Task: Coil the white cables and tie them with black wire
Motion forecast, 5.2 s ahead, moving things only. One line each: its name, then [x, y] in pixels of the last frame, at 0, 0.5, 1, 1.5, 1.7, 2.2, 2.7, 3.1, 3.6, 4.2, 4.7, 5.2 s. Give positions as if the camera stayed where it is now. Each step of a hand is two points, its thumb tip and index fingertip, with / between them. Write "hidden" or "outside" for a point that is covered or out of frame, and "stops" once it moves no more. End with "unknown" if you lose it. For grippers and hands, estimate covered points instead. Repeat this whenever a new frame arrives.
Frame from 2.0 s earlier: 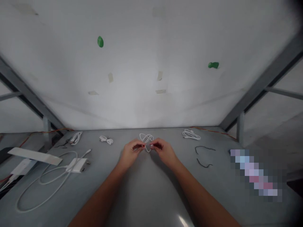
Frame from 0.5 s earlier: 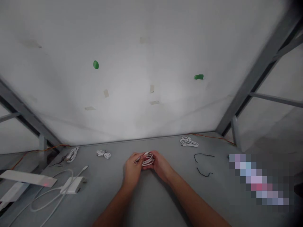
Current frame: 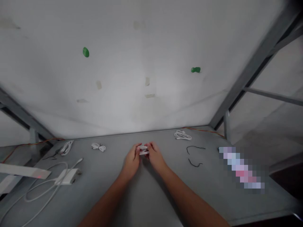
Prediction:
white cable: [143, 149] [137, 147] [139, 146] [140, 145] [140, 144] [143, 142] [141, 145] [143, 144] [143, 147] [143, 149] [140, 148] [141, 151]
black wire tie: [195, 165] [170, 155] [147, 146] [141, 144] [140, 143] [141, 144] [139, 146] [141, 147] [142, 149] [142, 149] stops
left hand: [140, 147]/[143, 146] [133, 146]/[136, 146] [134, 145]/[137, 143] [135, 145]/[138, 141] [137, 145]/[136, 139] [136, 144]/[140, 142] [138, 143]/[139, 142] [140, 144]/[141, 145] [145, 148]/[144, 147] [145, 148]/[147, 148] [141, 148]/[143, 147] [143, 150]/[144, 150]

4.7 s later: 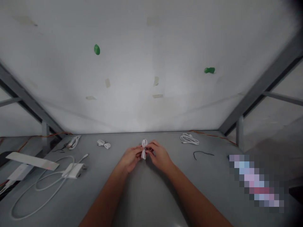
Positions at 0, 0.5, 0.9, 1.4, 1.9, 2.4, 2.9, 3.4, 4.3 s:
white cable: [144, 149] [145, 151] [147, 151] [151, 152] [149, 151] [150, 148] [111, 149] stops
left hand: [146, 148]/[147, 148] [147, 151]/[148, 151] [151, 153]/[151, 151] [147, 153]/[152, 153] [149, 148]/[147, 147] [149, 149]/[150, 147] [135, 148]/[135, 141] stops
right hand: [148, 150]/[144, 150] [149, 152]/[146, 154] [151, 153]/[150, 154] [151, 153]/[151, 153] [151, 151]/[150, 153] [149, 149]/[150, 152] [154, 148]/[154, 140] stops

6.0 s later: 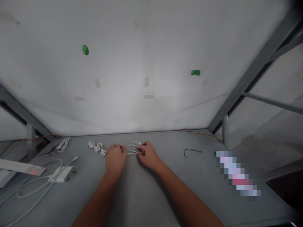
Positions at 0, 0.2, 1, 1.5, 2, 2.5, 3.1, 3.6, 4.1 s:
white cable: [135, 148] [135, 150] [138, 154] [138, 145] [139, 148] [144, 142] [141, 148] [144, 154] [144, 156]
left hand: [123, 147]/[122, 149] [131, 150]/[128, 150] [141, 152]/[139, 146] [111, 142]/[112, 142] unknown
right hand: [140, 152]/[138, 148] [140, 152]/[138, 148] [138, 152]/[140, 155] [159, 136]/[162, 139] [200, 134]/[199, 134] [161, 139]/[159, 139] [155, 140]/[155, 141] [157, 152]/[161, 151] [141, 160]/[142, 151]

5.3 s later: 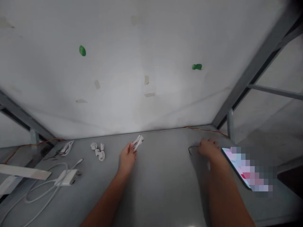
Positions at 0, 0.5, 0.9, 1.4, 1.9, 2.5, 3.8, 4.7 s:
white cable: [138, 143] [145, 145] [147, 145] [151, 149] [142, 144] [145, 149] [143, 161] [144, 149]
black wire tie: [195, 146] [161, 142] [148, 150] [145, 144] [141, 148] [143, 153] [143, 160] [146, 149]
left hand: [135, 141]/[138, 145] [142, 145]/[143, 144] [145, 145]/[148, 147] [148, 147]/[151, 146] [139, 143]/[142, 146] [141, 148]/[145, 149] [147, 162]/[147, 162] [146, 147]/[146, 143]
right hand: [197, 146]/[199, 145] [168, 150]/[166, 148] [146, 149]/[150, 150] [148, 149]/[149, 150] [145, 153]/[143, 155] [147, 151]/[144, 153] [146, 157]/[145, 160] [148, 149]/[148, 151]

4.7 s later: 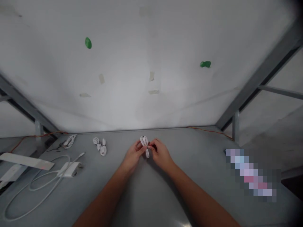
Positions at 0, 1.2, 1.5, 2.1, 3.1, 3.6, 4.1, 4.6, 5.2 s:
white cable: [104, 148] [104, 148] [104, 148] [104, 148] [104, 148] [104, 148] [104, 148] [128, 142] [142, 142]
white cable: [145, 146] [145, 144] [142, 144] [142, 144] [142, 144] [130, 138] [116, 138] [100, 137] [100, 137]
black wire tie: hidden hidden hidden hidden hidden hidden hidden [127, 143] [144, 145]
black wire tie: [147, 146] [148, 144] [145, 144] [145, 144] [145, 144] [133, 140] [119, 139] [103, 138] [103, 138]
left hand: [147, 145]/[147, 141] [146, 146]/[148, 147] [135, 144]/[137, 138] [133, 145]/[131, 139] [133, 142]/[128, 137] [128, 141]/[128, 143] unknown
right hand: [149, 146]/[149, 149] [149, 145]/[150, 148] [157, 143]/[154, 138] [154, 145]/[154, 137] [154, 145]/[154, 137] [154, 145]/[154, 138] [155, 145]/[155, 138] [152, 145]/[151, 139] [144, 145]/[143, 146]

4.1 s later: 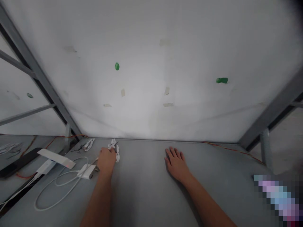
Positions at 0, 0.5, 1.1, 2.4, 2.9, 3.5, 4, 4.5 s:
white cable: [117, 154] [140, 151] [155, 154] [159, 161] [148, 154] [154, 156] [156, 161] [189, 169]
white cable: [129, 146] [115, 144] stops
black wire tie: hidden [140, 152] [157, 157] [161, 158] [164, 156] [187, 157] [206, 159] hidden
black wire tie: [132, 147] [118, 144] stops
right hand: [166, 158]/[166, 150] [164, 158]/[162, 151] [156, 157]/[155, 158] [162, 160]/[160, 161] [174, 161]/[170, 160] [192, 152]/[188, 152] [160, 163]/[157, 163] [195, 171]/[192, 171]

